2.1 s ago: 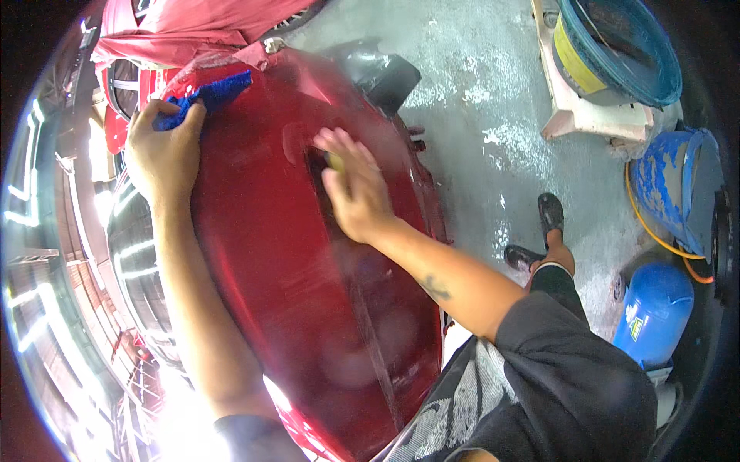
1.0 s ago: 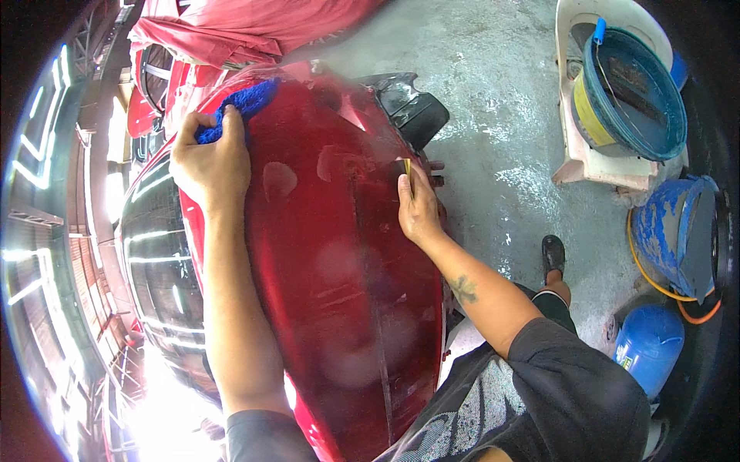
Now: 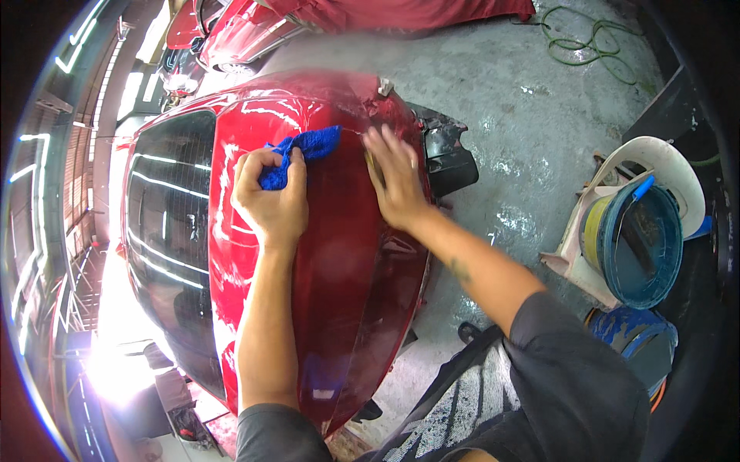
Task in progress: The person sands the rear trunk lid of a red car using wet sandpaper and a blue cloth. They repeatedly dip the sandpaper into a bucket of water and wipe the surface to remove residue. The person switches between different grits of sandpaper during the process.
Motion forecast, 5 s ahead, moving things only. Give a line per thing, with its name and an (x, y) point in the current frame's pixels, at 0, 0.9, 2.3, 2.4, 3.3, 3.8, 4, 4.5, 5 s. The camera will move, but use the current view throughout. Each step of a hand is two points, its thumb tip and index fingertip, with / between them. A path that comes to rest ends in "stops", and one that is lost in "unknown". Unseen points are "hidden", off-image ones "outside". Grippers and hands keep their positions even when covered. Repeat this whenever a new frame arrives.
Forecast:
blue cloth: (297, 152) (286, 164) (272, 159) (280, 149) (267, 199) (272, 197) (270, 201) stops
dark folded sandpaper: (372, 163) (397, 141) (438, 135) (479, 168) hidden hidden hidden hidden hidden
left hand: (294, 157)/(282, 164) (309, 166)/(283, 156) (278, 166)/(266, 142) (280, 163)/(270, 139) (279, 198)/(267, 209) (281, 193)/(270, 203) (279, 195)/(267, 205) stops
right hand: (372, 175)/(370, 143) (389, 158)/(392, 136) (434, 143)/(433, 141) (467, 169)/(470, 167) (339, 251)/(342, 211) (333, 186)/(344, 147) (324, 224)/(334, 179) (348, 160)/(360, 126) (333, 148)/(337, 115)

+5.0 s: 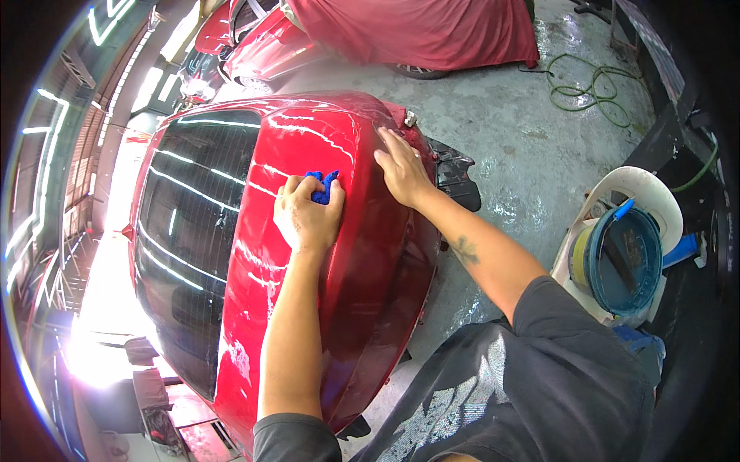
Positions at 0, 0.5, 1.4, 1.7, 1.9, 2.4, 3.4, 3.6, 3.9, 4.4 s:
dark folded sandpaper: hidden hidden (400, 168) hidden hidden hidden hidden hidden (408, 190) hidden
right hand: (380, 157)/(383, 133) (395, 138)/(397, 115) (402, 187)/(406, 161) (389, 167)/(396, 144) (383, 158)/(387, 136) (399, 137)/(400, 121) (415, 207)/(423, 183) (404, 213)/(411, 185) (407, 212)/(410, 183) (373, 216)/(384, 184)

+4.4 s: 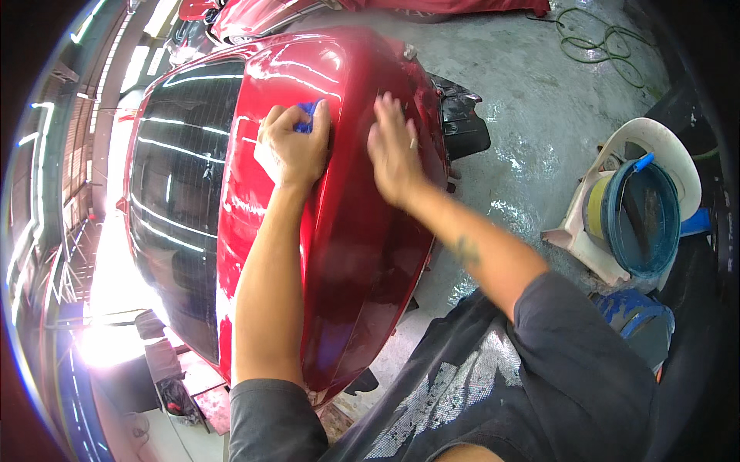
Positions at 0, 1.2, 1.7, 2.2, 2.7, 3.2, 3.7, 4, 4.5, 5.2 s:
blue cloth: (306, 117) (300, 189) (295, 192) (295, 177) (285, 172) (275, 177) (277, 171) (274, 177) (293, 153) (267, 181)
dark folded sandpaper: hidden hidden (574, 293) (648, 304) (658, 283) (666, 263) (673, 242) stops
left hand: (323, 108)/(306, 127) (322, 169)/(308, 169) (323, 169)/(281, 140) (330, 163)/(263, 132) (305, 163)/(266, 150) (284, 170)/(254, 165) (286, 168)/(258, 164) (283, 175)/(256, 170) (316, 173)/(281, 166) (277, 178)/(239, 178)
right hand: (368, 144)/(379, 108) (347, 201)/(358, 159) (588, 290)/(586, 285) (641, 316)/(653, 311) (681, 243)/(678, 236) (662, 262)/(667, 254) (609, 228)/(612, 219) (612, 210)/(614, 218) (601, 228)/(606, 232) (617, 228)/(610, 237)

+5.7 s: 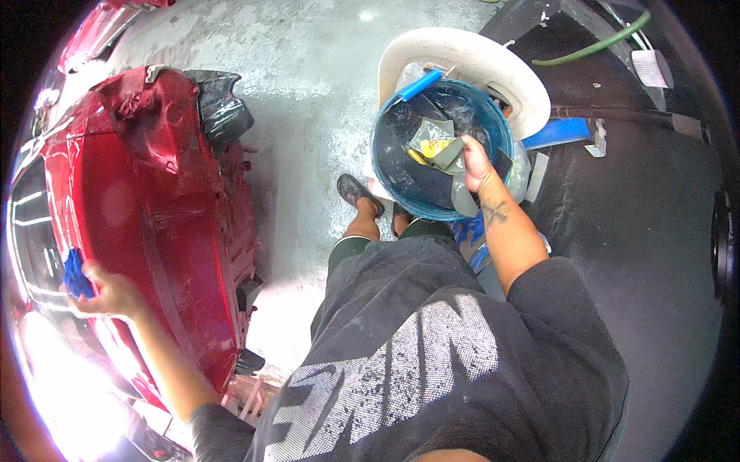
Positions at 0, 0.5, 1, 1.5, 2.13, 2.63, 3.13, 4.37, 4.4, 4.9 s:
bunch of gray and yellow sandpaper: (445, 159) (469, 168) (478, 187) (493, 201) (500, 197) (470, 180) (474, 163) stops
gray and yellow 1500-grit sandpaper sheet: hidden hidden hidden (423, 129) (405, 139) (400, 137) (402, 141) (390, 125) (394, 124) (458, 145)
gray sandpaper sheet with yellow back: (432, 132) (464, 119) (431, 121) (401, 110) (385, 118) (382, 120) (382, 122) (359, 114) (361, 113) (428, 128)
small folded gray sandpaper: hidden hidden hidden hidden hidden (467, 152) (482, 151) (486, 192) (486, 191) (482, 197)
left hand: (93, 249)/(72, 272) (414, 141)/(405, 125) (407, 110)/(410, 115) (386, 117)/(382, 107) (379, 138)/(371, 111) (381, 144)/(370, 113) (379, 144)/(372, 112) (361, 128)/(351, 104) (362, 128)/(351, 103) (395, 124)/(402, 124)
right hand: (457, 138)/(433, 142) (480, 140)/(448, 130) (470, 157)/(437, 132) (491, 158)/(461, 124) (510, 145)/(473, 117) (508, 154)/(491, 124) (505, 158)/(482, 130) (470, 216)/(474, 196) (466, 212)/(471, 190) (470, 145)/(464, 138)

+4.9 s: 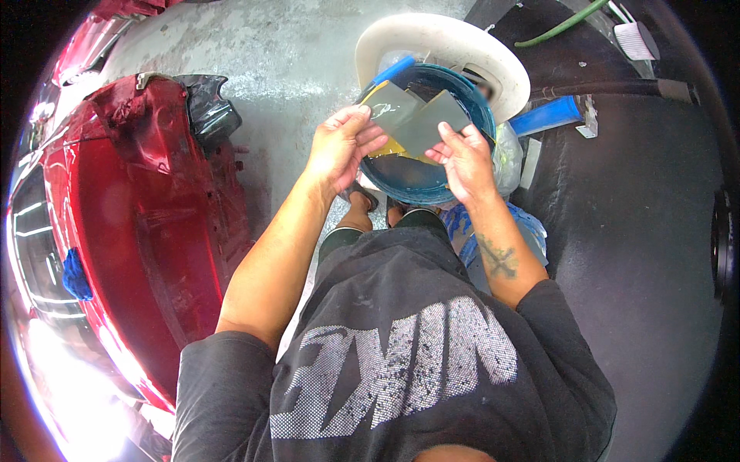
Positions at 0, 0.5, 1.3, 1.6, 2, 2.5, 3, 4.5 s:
gray and yellow 1500-grit sandpaper sheet: (431, 126) (452, 135) (441, 137) (447, 165) (440, 156) (439, 173) (438, 194) (393, 153)
gray sandpaper sheet with yellow back: (388, 107) (389, 117) (379, 118) (379, 118) (379, 118) (379, 118) (379, 118) (450, 99)
left hand: (364, 110)/(372, 109) (359, 107)/(364, 109) (422, 158)/(417, 150) (424, 194)/(429, 181) (418, 203)/(418, 180) (404, 170)/(400, 152) (398, 182)/(402, 181) (385, 152)/(386, 135)
right hand: (442, 125)/(437, 118) (467, 134)/(459, 126) (483, 129)/(440, 121) (497, 135)/(436, 120) (498, 139)/(437, 125) (482, 154)/(440, 139) (496, 164)/(453, 162) (467, 101)/(473, 90)

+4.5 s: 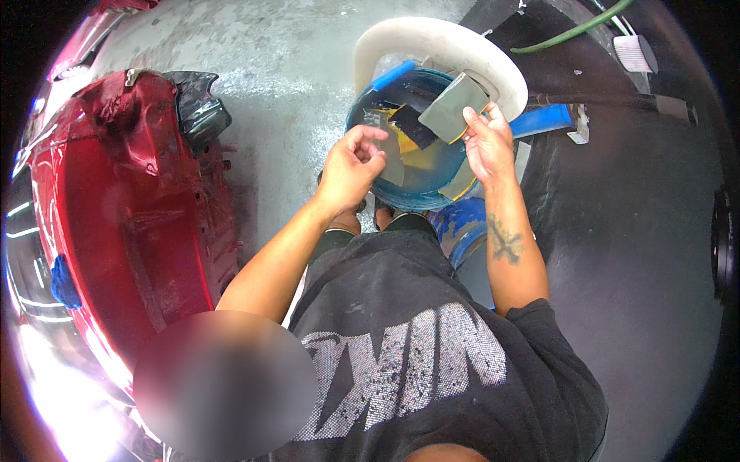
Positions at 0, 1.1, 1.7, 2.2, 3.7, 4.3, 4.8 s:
bunch of gray and yellow sandpaper: (410, 131) (410, 131) (410, 131) (410, 131) (400, 171) (406, 151) hidden
gray and yellow 1500-grit sandpaper sheet: (390, 158) (375, 152) (353, 146) (385, 135) (261, 209) (268, 198) (282, 185)
gray sandpaper sheet with yellow back: (453, 109) (457, 161) (488, 169) (472, 163) (391, 164) stops
left hand: (381, 157)/(383, 140) (367, 155)/(367, 131) (342, 159)/(345, 131) (369, 147)/(381, 118) (254, 211)/(252, 206) (262, 199)/(260, 194) (276, 186)/(274, 180)
right hand: (466, 108)/(471, 97) (487, 132)/(470, 127) (531, 154)/(517, 156) (491, 162)/(502, 146) (385, 175)/(383, 163) (394, 176)/(396, 174) (393, 148)/(375, 145)

